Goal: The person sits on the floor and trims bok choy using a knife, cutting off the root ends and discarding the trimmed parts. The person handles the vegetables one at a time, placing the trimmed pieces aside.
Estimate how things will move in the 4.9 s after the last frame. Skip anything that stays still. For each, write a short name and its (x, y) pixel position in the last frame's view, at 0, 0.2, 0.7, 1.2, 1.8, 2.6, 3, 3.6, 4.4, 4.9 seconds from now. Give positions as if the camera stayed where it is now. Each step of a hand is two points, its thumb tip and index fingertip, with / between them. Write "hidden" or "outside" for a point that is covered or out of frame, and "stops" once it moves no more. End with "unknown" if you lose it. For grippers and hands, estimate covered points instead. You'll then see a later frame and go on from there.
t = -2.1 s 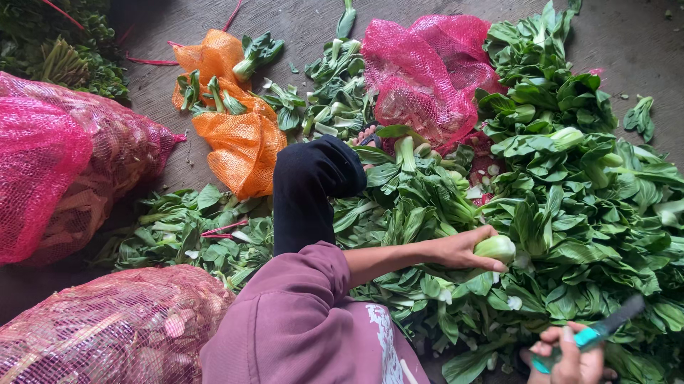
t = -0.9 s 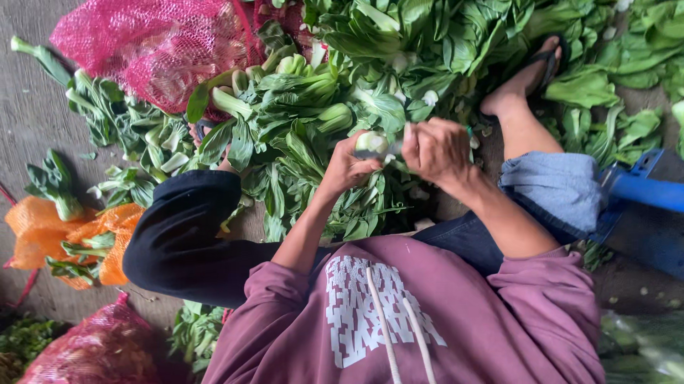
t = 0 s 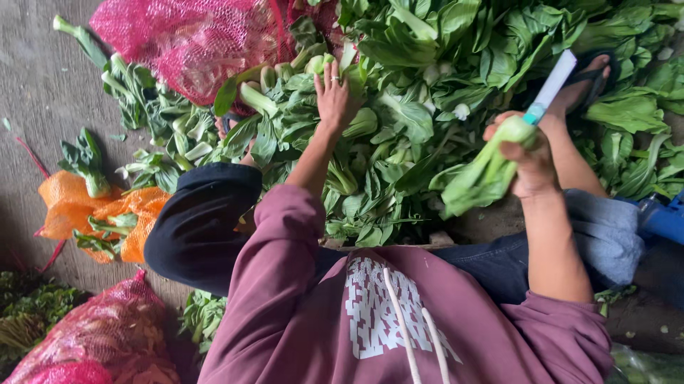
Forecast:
teal-handled utility knife: (538, 109) (514, 130) (468, 159) (434, 172) (490, 134) (435, 104) (418, 162) (390, 206) (612, 75) (432, 184)
pale green bok choy: (489, 165) (482, 162) (456, 171) (444, 185) (478, 160) (413, 137) (395, 168) (372, 233) hidden hidden
long leafy bok choy: (338, 171) (338, 171) (394, 150) (409, 157) (414, 154) (399, 120) (388, 138) (352, 201) hidden hidden
light green bok choy: hidden hidden hidden hidden hidden hidden hidden hidden (351, 177) (396, 178)
left hand: (358, 91)/(344, 56) (357, 107)/(352, 80) (382, 148)/(401, 120) (425, 182)/(418, 164) (418, 162)/(421, 144) (382, 89)/(397, 82) (370, 127)/(388, 132) (294, 110)/(304, 115) (349, 173)/(368, 162) (418, 203)/(404, 162)
right hand: (504, 148)/(503, 121) (465, 170)/(482, 140) (439, 180)/(456, 150) (437, 194)/(441, 162) (455, 170)/(464, 141) (416, 135)/(412, 106) (392, 182)/(410, 147) (385, 243)/(378, 221) (579, 80)/(578, 77) (437, 167)/(435, 172)

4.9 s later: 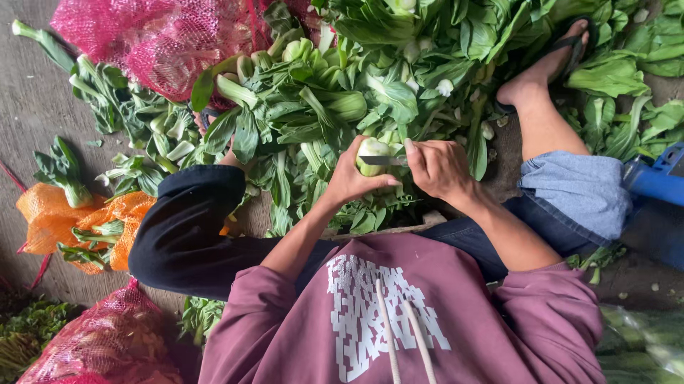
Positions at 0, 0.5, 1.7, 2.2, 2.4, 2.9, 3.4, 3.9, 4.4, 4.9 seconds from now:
teal-handled utility knife: (406, 161) (412, 152) (448, 115) (401, 148) (396, 153) (387, 144) (506, 139) (624, 134) (639, 131) (429, 137)
light green bok choy: (372, 159) (371, 163) (415, 164) (397, 167) (394, 167) (371, 176) (490, 122) hidden hidden hidden
plump bok choy: (341, 106) (341, 106) (341, 105) (361, 129) (365, 138) (351, 133) (484, 91) hidden hidden hidden
small bunch of bok choy: (298, 53) (298, 53) (298, 53) (298, 53) (298, 53) (297, 53) (295, 52) (293, 52) (298, 57) (358, 131)
left hand: (395, 181)/(379, 143) (389, 183)/(378, 157) (339, 120)/(336, 81) (378, 161)/(357, 106) (378, 168)/(365, 119) (346, 127)/(337, 111) (319, 153)/(319, 147) (316, 57)/(305, 33) (319, 78)/(298, 70) (356, 149)/(359, 114)
right hand: (409, 144)/(409, 149) (416, 135)/(424, 159) (432, 156)/(425, 128) (389, 177)/(405, 144) (391, 175)/(404, 142) (370, 183)/(370, 156) (529, 112)/(516, 99) (600, 49)/(588, 59) outside/(674, 108) (430, 144)/(440, 137)

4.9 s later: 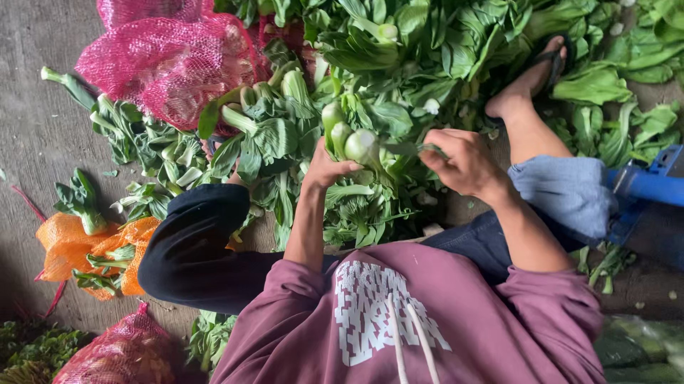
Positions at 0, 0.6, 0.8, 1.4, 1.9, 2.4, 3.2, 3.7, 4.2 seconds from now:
teal-handled utility knife: (423, 149) (428, 129) (450, 115) (419, 134) (518, 108) (629, 79) (425, 79) (433, 110) (409, 143)
small bunch of bok choy: (356, 146) (398, 151) (410, 156) (396, 183) hidden hidden hidden hidden hidden
bunch of three bok choy: (262, 117) (262, 117) (262, 117) (262, 117) (249, 99) (265, 109) (366, 117) (364, 171) (369, 166)
left hand: (356, 165)/(358, 133) (377, 147)/(377, 124) (359, 133)/(364, 124) (398, 188)/(403, 169) (264, 87)/(219, 98) (279, 98)/(249, 114) (380, 125)/(364, 84) (365, 206)/(354, 117) (372, 197)/(375, 166)
right hand: (424, 155)/(434, 149) (394, 170)/(400, 134) (412, 153)/(417, 124) (416, 168)/(397, 135) (509, 18)/(546, 41) (623, 24)/(603, 31) (400, 109)/(399, 80) (398, 135)/(411, 111) (401, 143)/(423, 145)

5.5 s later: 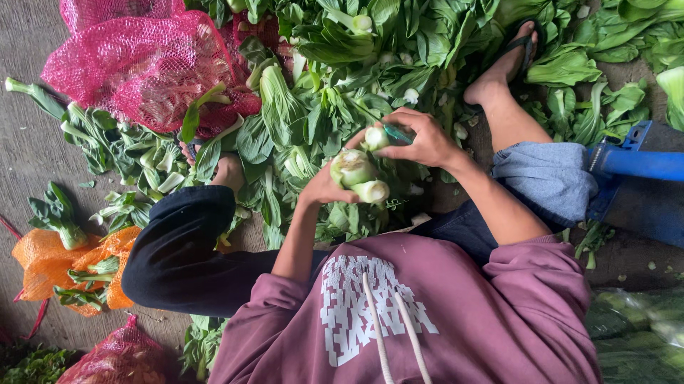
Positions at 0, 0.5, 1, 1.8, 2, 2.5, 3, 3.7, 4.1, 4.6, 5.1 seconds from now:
teal-handled utility knife: (391, 130) (436, 103) (419, 101) (383, 148) (413, 116) (473, 37) (338, 95) (341, 31) (334, 41) outside (515, 79)
bunch of three bok choy: (361, 169) (371, 155) (372, 153) (347, 146) (342, 147) (423, 102) (348, 108) (346, 57) (333, 107) (410, 28) (448, 104)
thick bok choy with browned base: hidden hidden hidden hidden hidden (298, 106) (274, 108) (276, 100) (287, 81) (91, 63) hidden
left hand: (358, 200)/(365, 133) (363, 187)/(347, 136) (371, 186)/(367, 136) (356, 161)/(352, 139) (352, 164)/(348, 137) (319, 115)/(302, 83) (306, 128)/(266, 82) (298, 115)/(274, 83) (265, 62)/(282, 59) (5, 10)/outside unknown
right hand: (384, 155)/(382, 125) (417, 125)/(421, 100) (396, 128)/(407, 100) (389, 163)/(390, 142) (412, 138)/(416, 115) (436, 76)/(445, 53) (345, 116)/(332, 84) (342, 72)/(333, 36) (337, 83)/(319, 62) (424, 22)/outside (467, 109)/(477, 79)

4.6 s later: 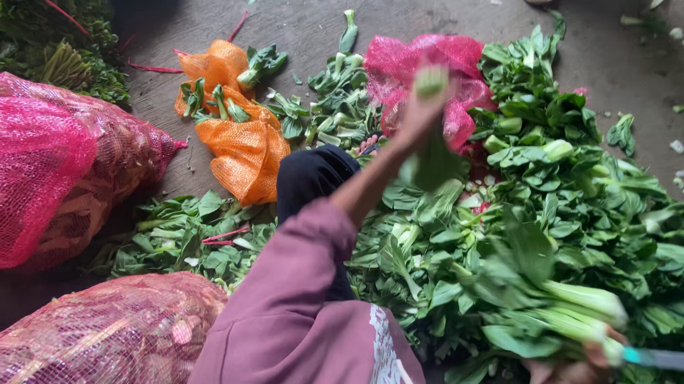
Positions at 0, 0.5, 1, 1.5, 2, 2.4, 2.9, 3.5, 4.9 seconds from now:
teal-handled utility knife: (636, 356) outside outside outside outside outside (546, 307) (542, 311) hidden
bunch of three bok choy: (556, 315) (519, 378) (449, 369) outside hidden hidden hidden hidden hidden
large bok choy: (437, 219) (437, 219) (437, 219) (437, 219) (437, 219) (449, 213) (452, 198) (494, 260) hidden
right hand: (571, 327)/(583, 312) outside (481, 373)/(491, 361) outside outside outside (537, 309)/(532, 295) (561, 307)/(561, 316) unknown

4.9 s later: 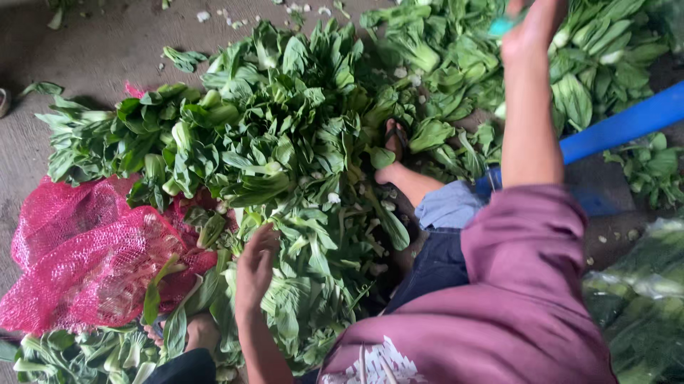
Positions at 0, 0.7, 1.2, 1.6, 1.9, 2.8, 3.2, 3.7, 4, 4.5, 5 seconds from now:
teal-handled utility knife: hidden (423, 140) (444, 112) (447, 128) (448, 137) (373, 143) (357, 171) (321, 242) (324, 249) (328, 225) (374, 163)
bok choy with dark root end: hidden hidden hidden hidden hidden (245, 297) (247, 270) (294, 247) (298, 255) (321, 250) (360, 204)
leafy bok choy cluster: (256, 187) (256, 187) (256, 187) (256, 187) (251, 185) (228, 237) (228, 237) (228, 237) (228, 237) (228, 237) (237, 238)
left hand: (273, 248)/(271, 228) (458, 282)/(445, 255) (391, 191)/(376, 168) (285, 170)/(249, 144) (259, 182)/(239, 177) (203, 291)/(176, 282) (268, 272)/(241, 268) (320, 253)/(295, 240) (322, 267)/(301, 247) (291, 249)/(306, 244) (250, 226)/(222, 232)

